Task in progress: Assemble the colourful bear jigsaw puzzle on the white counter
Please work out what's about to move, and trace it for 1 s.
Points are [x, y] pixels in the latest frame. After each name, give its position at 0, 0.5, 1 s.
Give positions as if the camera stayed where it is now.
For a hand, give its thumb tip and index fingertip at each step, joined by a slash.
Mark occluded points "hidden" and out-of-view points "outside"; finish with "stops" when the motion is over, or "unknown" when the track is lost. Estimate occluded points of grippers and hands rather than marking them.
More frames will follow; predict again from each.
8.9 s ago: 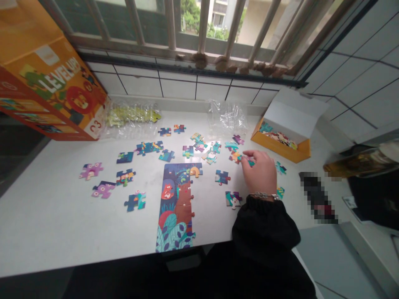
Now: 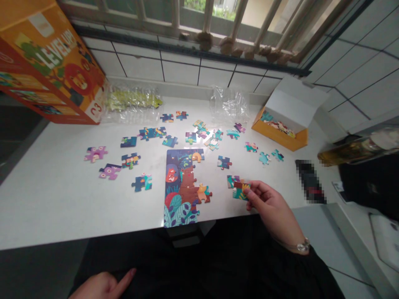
yellow and teal leaf puzzle piece: [241, 191] [211, 208] [206, 212]
right hand: [245, 188]/[243, 188] [214, 206]/[212, 198] [207, 214]/[204, 206]

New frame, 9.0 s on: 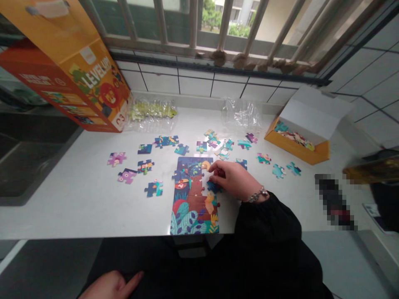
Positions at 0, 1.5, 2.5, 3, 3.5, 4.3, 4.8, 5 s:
navy, brown and orange puzzle piece: [214, 185] [216, 170] [210, 183] [209, 186] [209, 187] hidden hidden hidden
navy bear face puzzle piece: [180, 175] [180, 175] [180, 175] [180, 175] [180, 175] [178, 177] [186, 183] [189, 185]
right hand: [212, 179]/[210, 175] [219, 168]/[215, 159] [212, 182]/[211, 181] [204, 185]/[214, 184] [207, 188]/[213, 181] [185, 185]/[177, 180] [186, 195]/[184, 179] [191, 196]/[183, 184]

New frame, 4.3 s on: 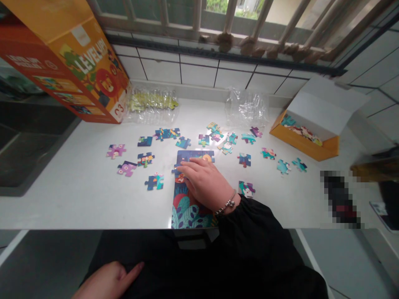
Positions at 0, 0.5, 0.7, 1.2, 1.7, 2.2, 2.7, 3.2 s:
navy bear face puzzle piece: [179, 170] [188, 177] [190, 179] [208, 174] [210, 174] [210, 171] stops
right hand: [187, 178]/[178, 173] [187, 189]/[186, 173] [192, 190]/[184, 177] [216, 167]/[213, 159] [214, 182]/[205, 172] [207, 175]/[208, 166] [207, 174]/[207, 169] [214, 167]/[210, 164]

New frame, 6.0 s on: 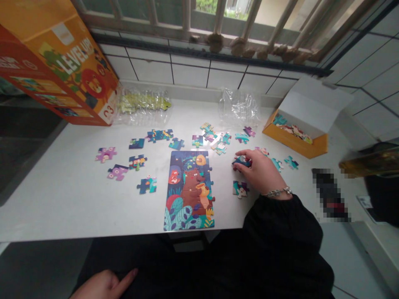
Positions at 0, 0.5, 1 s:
dark blue puzzle piece with red mark: [241, 161] [233, 163] [229, 163]

